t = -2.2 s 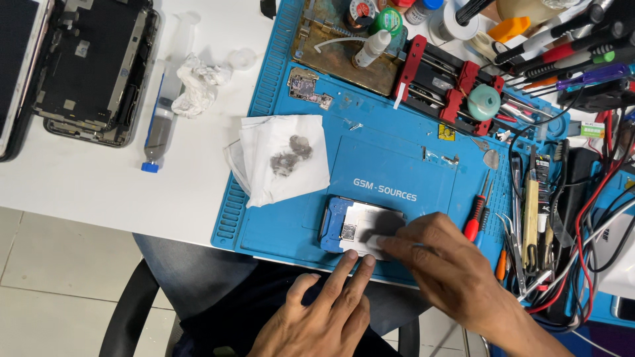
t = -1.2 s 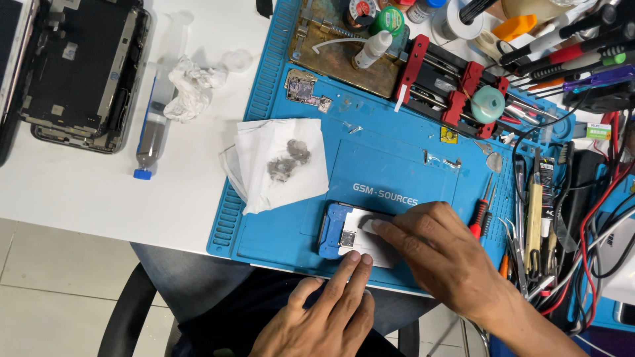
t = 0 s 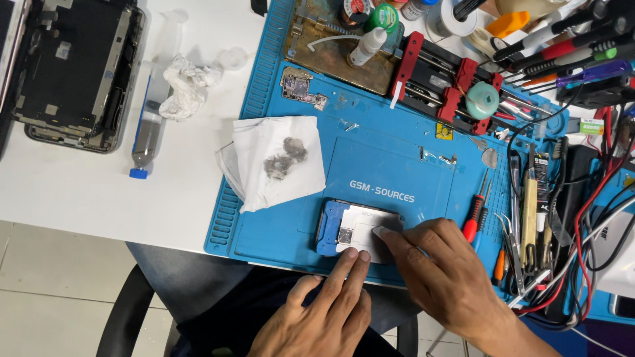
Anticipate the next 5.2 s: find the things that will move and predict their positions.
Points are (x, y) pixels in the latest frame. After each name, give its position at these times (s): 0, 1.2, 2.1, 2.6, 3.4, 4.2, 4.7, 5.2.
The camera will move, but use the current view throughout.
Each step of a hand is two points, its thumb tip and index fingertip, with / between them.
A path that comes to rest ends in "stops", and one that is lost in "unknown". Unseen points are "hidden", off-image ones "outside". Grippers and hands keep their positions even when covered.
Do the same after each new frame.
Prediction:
small white plastic spatula: (380, 232) (395, 217) hidden hidden (427, 202) stops
left hand: (363, 312)/(361, 296) (363, 311)/(359, 296) (300, 216)/(286, 190) (287, 194)/(271, 160) (363, 261)/(358, 219) stops
right hand: (394, 255)/(384, 234) (421, 231)/(399, 215) (317, 160)/(287, 129) (327, 157)/(292, 139) (401, 238)/(399, 226) (405, 258)/(395, 233) (405, 250)/(394, 231) (404, 260)/(392, 239)

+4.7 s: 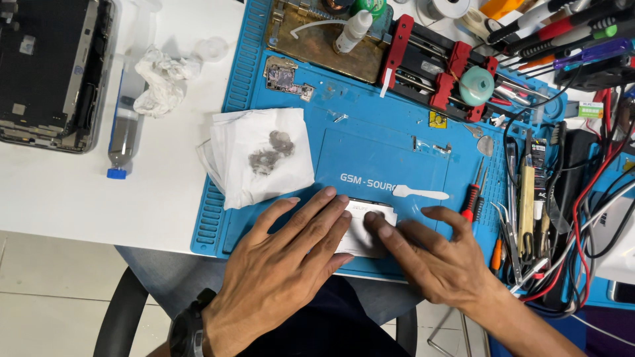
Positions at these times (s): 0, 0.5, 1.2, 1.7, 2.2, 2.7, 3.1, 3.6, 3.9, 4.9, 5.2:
right hand: (398, 243)/(387, 224) (399, 254)/(385, 233) (409, 244)/(388, 223) (418, 241)/(384, 221) (410, 245)/(386, 223) (410, 241)/(383, 219) (402, 237)/(374, 219) (391, 243)/(369, 225) (390, 249)/(365, 227) (372, 271)/(354, 250) (423, 251)/(398, 243)

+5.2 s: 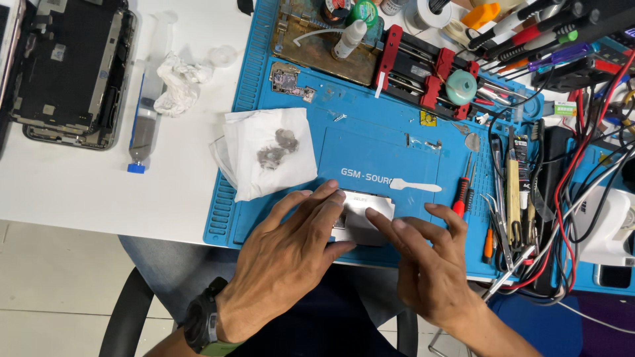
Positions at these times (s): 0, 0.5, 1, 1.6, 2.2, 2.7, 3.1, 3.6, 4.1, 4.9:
left hand: (352, 247)/(343, 199) (338, 232)/(343, 195) (340, 236)/(342, 197) (336, 234)/(342, 195) (343, 239)/(343, 196) (344, 238)/(345, 196) (342, 241)/(344, 195) (342, 239)/(344, 198) (344, 234)/(346, 219) (347, 238)/(344, 221)
right hand: (420, 235)/(397, 226) (380, 264)/(356, 229) (390, 250)/(376, 230) (369, 267)/(363, 227) (378, 269)/(379, 230) (388, 239)/(374, 211) (384, 247)/(369, 228) (416, 253)/(409, 238) (385, 256)/(366, 237) (391, 240)/(390, 233)

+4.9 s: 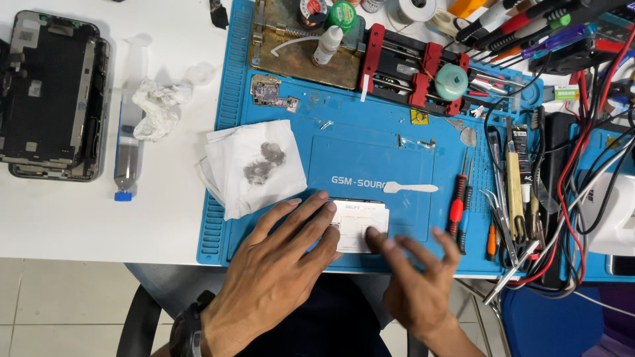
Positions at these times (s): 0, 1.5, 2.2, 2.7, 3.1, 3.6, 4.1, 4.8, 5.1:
left hand: (339, 252)/(334, 235) (336, 249)/(334, 234) (343, 260)/(328, 237) (257, 206)/(237, 174) (254, 205)/(239, 164) (254, 205)/(242, 162) (264, 206)/(254, 166) (350, 252)/(338, 218) (349, 252)/(338, 217)
right hand: (387, 247)/(384, 241) (405, 242)/(371, 222) (464, 226)/(449, 213) (299, 175)/(265, 157) (297, 166)/(262, 145) (294, 169)/(256, 151) (397, 184)/(385, 132) (393, 230)/(391, 218) (376, 231)/(371, 221)

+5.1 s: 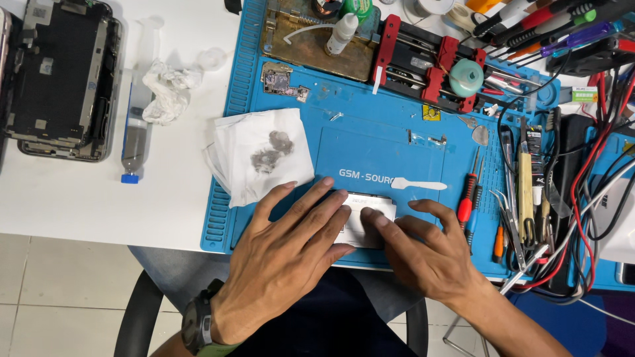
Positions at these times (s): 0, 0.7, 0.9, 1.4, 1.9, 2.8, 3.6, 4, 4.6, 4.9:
left hand: (355, 245)/(346, 209) (354, 245)/(346, 209) (355, 244)/(346, 208) (355, 245)/(344, 211) (352, 245)/(346, 210) (352, 247)/(343, 200) (352, 248)/(339, 197) (352, 247)/(339, 199) (337, 248)/(338, 196) (338, 250)/(336, 196)
right hand: (383, 226)/(380, 216) (384, 236)/(378, 221) (388, 238)/(377, 223) (393, 223)/(385, 210) (373, 241)/(371, 228) (369, 263)/(380, 203) (359, 274)/(367, 226) (346, 274)/(369, 215) (321, 305)/(362, 245) (327, 272)/(356, 221)

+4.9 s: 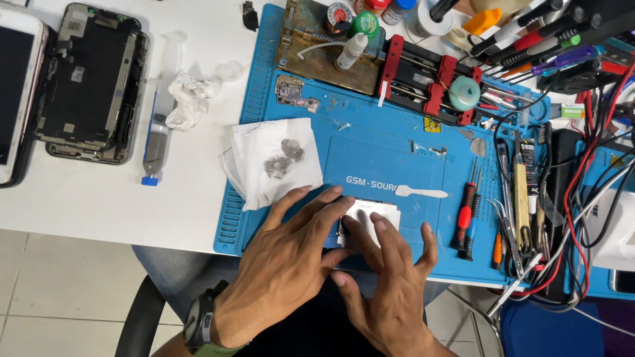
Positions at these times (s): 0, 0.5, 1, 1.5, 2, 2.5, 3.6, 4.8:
left hand: (348, 252)/(349, 199) (343, 251)/(351, 200) (343, 250)/(349, 204) (353, 252)/(352, 201) (338, 251)/(351, 202) (342, 251)/(353, 202) (354, 265)/(358, 196) (359, 260)/(342, 203)
right hand: (337, 273)/(366, 224) (348, 259)/(381, 220) (349, 262)/(366, 226) (371, 282)/(392, 242) (322, 287)/(378, 232) (321, 280)/(381, 233) (517, 278)/(520, 274) (542, 252)/(548, 241)

